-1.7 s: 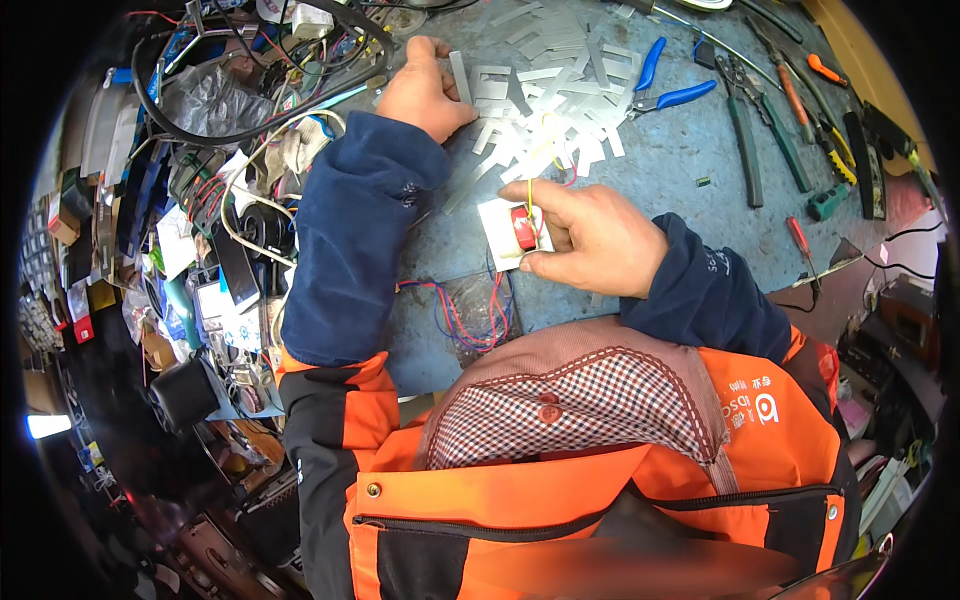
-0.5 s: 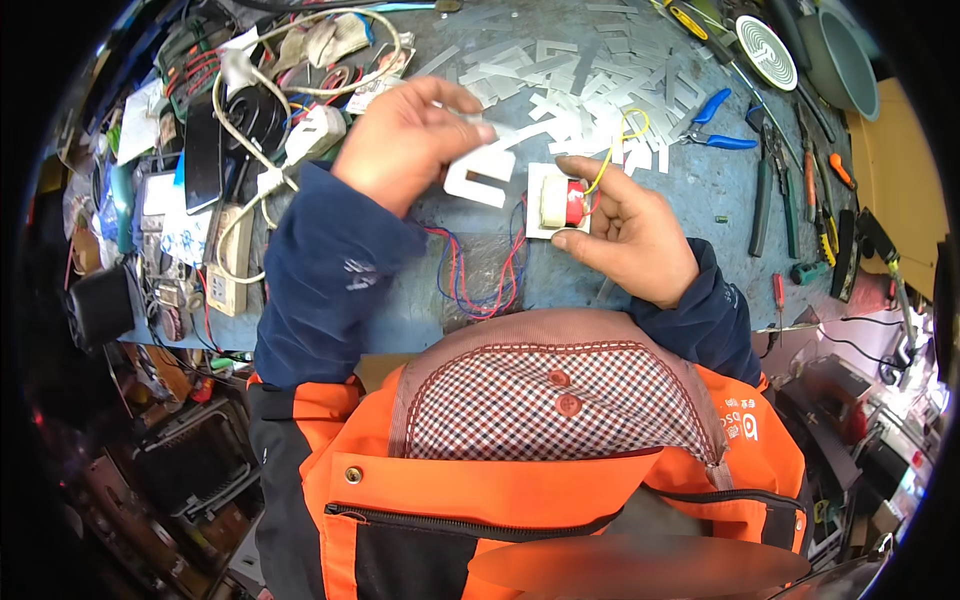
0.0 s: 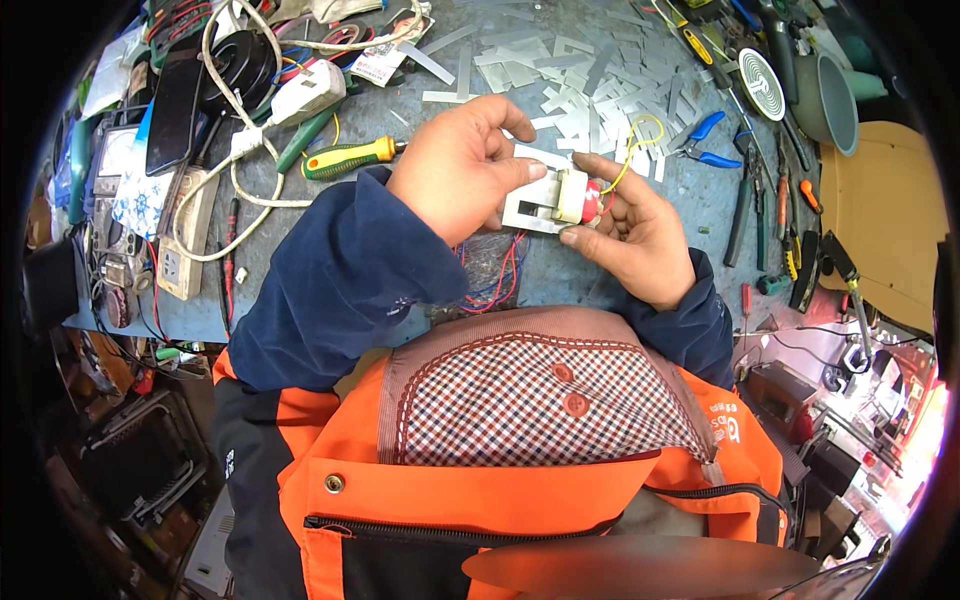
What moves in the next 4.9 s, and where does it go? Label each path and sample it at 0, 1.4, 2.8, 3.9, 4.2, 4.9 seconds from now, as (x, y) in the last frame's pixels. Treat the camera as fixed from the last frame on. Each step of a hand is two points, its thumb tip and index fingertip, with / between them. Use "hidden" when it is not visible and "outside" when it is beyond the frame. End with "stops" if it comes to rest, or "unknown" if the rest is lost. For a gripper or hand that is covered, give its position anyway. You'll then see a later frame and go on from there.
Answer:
small transformer with red and cream coil: (576, 198) (571, 203) (548, 198) stops
E-shaped steel lamination: hidden (513, 68) (686, 75) (585, 207) (575, 204) (565, 201)
left hand: (541, 170)/(533, 146) (541, 203)/(572, 172) (530, 237)/(549, 172) (524, 232)/(546, 162) (517, 234)/(545, 157) (514, 240)/(543, 149)
right hand: (562, 234)/(571, 158) (534, 81)/(525, 37) (688, 112)/(683, 87) (598, 215)/(595, 175) (583, 212)/(584, 169) (576, 218)/(576, 157)

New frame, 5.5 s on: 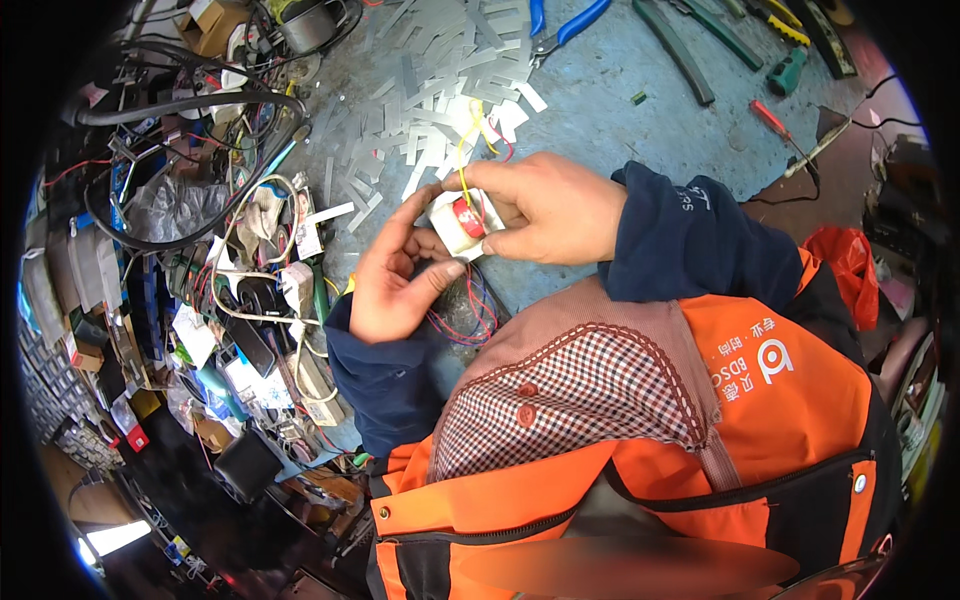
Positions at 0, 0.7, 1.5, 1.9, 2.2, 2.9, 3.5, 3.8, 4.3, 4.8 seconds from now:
small transformer with red and cream coil: (465, 220) (473, 217) (486, 207) (497, 196) (497, 197) (496, 197) (482, 216) (475, 217) stops
E-shaped steel lamination: hidden hidden (451, 231) (446, 228) (459, 224) (469, 216) (466, 227) hidden hidden hidden
left hand: (459, 265)/(439, 196) (374, 140)/(369, 101) (431, 234)/(431, 236) (432, 225)/(432, 228) (442, 222)/(442, 222) (452, 218)/(448, 208) (458, 237)/(447, 197) (495, 261)/(458, 199) (495, 259)/(450, 201) (493, 260)/(447, 202)
right hand: (493, 241)/(449, 183) (501, 245)/(460, 192) (506, 240)/(464, 182) (520, 231)/(479, 169) (515, 229)/(477, 168) (519, 227)/(475, 170) (528, 222)/(461, 179) (525, 224)/(461, 176) (443, 19)/outside outside/(499, 6)

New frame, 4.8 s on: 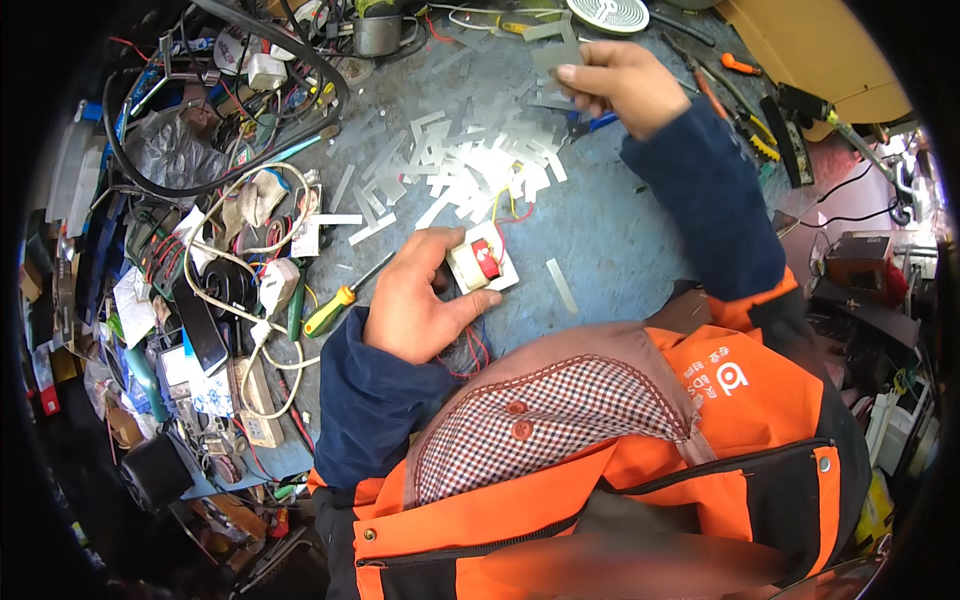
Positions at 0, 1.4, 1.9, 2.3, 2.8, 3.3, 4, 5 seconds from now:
E-shaped steel lamination: (555, 63) (510, 252) (494, 255) (493, 258) hidden hidden hidden hidden
left hand: (491, 300)/(461, 237) (488, 301)/(459, 235) (481, 305)/(456, 228) (479, 302)/(460, 233) (477, 303)/(462, 235) (444, 53)/(471, 32) (473, 50)/(475, 25) (411, 117)/(408, 105)
right hand: (557, 70)/(555, 80) (519, 248)/(503, 216) (503, 260)/(484, 226) (503, 257)/(490, 218) (499, 297)/(483, 232) (492, 296)/(468, 230) (493, 296)/(470, 231) (496, 294)/(477, 237)

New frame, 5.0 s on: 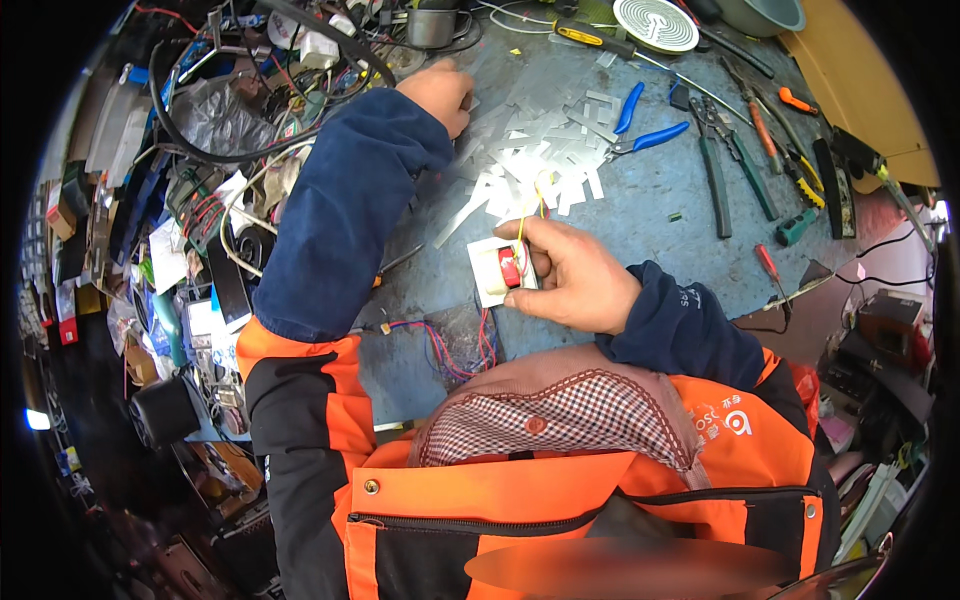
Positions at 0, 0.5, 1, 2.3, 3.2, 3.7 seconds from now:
small transformer with red and cream coil: (502, 268) (504, 268) (520, 260) (515, 262) stops
E-shaped steel lamination: hidden (397, 151) (445, 249) (491, 271) hidden hidden
left hand: (458, 113)/(456, 100) (387, 147)/(383, 119) (438, 246)/(428, 224) (496, 305)/(487, 236) (513, 307)/(494, 230) (513, 302)/(495, 228)
right hand: (516, 301)/(505, 242) (515, 296)/(501, 238) (530, 293)/(513, 228) (537, 292)/(513, 231) (545, 292)/(505, 226) (453, 176)/(425, 152)

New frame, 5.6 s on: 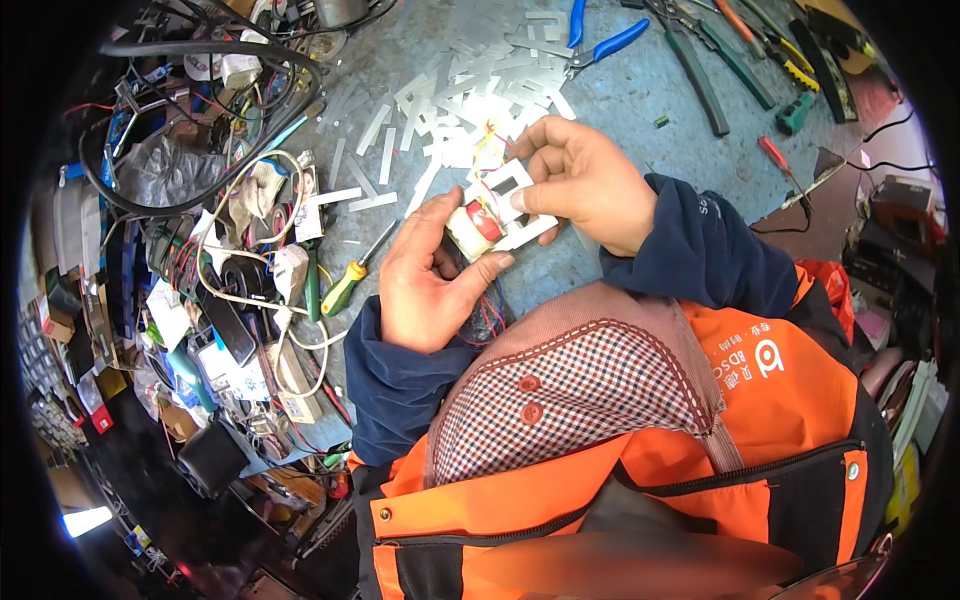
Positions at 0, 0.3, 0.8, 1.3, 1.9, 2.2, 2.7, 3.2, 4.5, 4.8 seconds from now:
small transformer with red and cream coil: (477, 225) (476, 225) (474, 224) (476, 225) (478, 224) (479, 231) (480, 226) (484, 224) (502, 207) (499, 209)
E-shaped steel lamination: (518, 206) (513, 203) (501, 210) (495, 218) hidden hidden hidden hidden hidden hidden
E-shaped steel lamination: hidden hidden hidden hidden hidden (400, 108) (328, 94) (285, 132) (473, 225) (472, 227)
left hand: (503, 263)/(456, 196) (501, 263)/(457, 194) (499, 267)/(453, 191) (492, 268)/(456, 194) (412, 181)/(389, 126) (421, 139)/(389, 85) (340, 107)/(329, 98) (288, 139)/(293, 124) (460, 215)/(448, 197) (481, 249)/(458, 197)
right hand: (515, 201)/(508, 163) (511, 200)/(502, 162) (499, 209)/(491, 172) (513, 227)/(485, 181) (502, 253)/(474, 198) (503, 258)/(474, 204) (506, 255)/(472, 200) (511, 254)/(480, 198) (522, 244)/(485, 179) (534, 233)/(485, 177)

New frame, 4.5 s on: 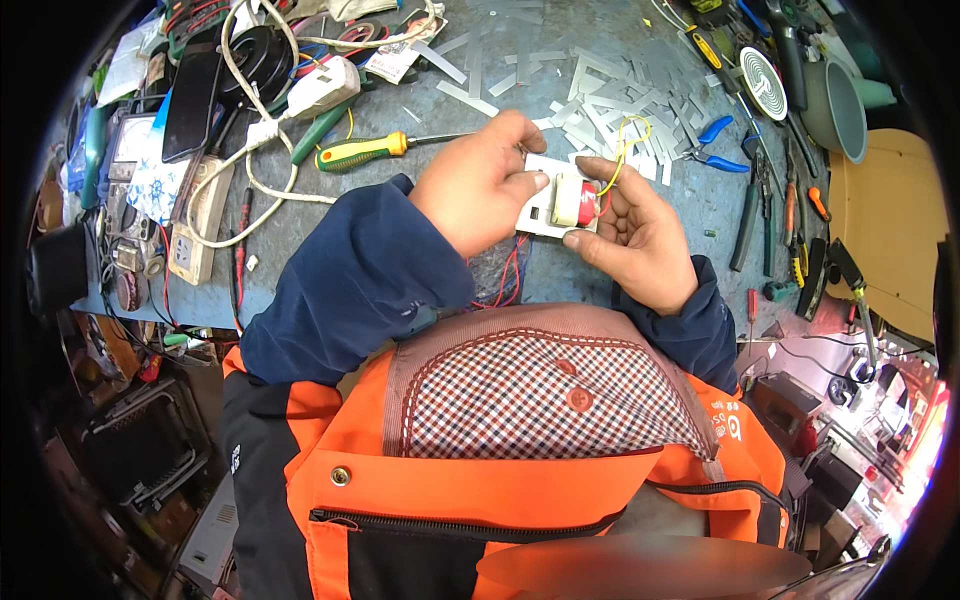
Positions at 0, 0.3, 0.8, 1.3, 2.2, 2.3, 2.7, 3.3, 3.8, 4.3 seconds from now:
small transformer with red and cream coil: (573, 201) (572, 201) (566, 201) (561, 204) (549, 198) (546, 197) (548, 199) (549, 209) stops
E-shaped steel lamination: hidden hidden hidden (657, 52) (575, 205) (572, 204) (570, 206) hidden hidden hidden
left hand: (542, 179)/(538, 155) (532, 220)/(548, 163) (548, 236)/(554, 161) (545, 244)/(553, 171) (531, 243)/(557, 168) (527, 243)/(551, 164) (523, 244)/(550, 161) (515, 246)/(546, 169) (631, 47)/(667, 44) (607, 34)/(604, 15)
right hand: (568, 242)/(575, 168) (581, 240)/(579, 168) (640, 200)/(625, 154) (679, 78)/(684, 70) (586, 219)/(577, 170) (583, 221)/(577, 162) (579, 235)/(576, 152) (553, 251)/(561, 172) (550, 251)/(560, 189) (552, 252)/(563, 195)

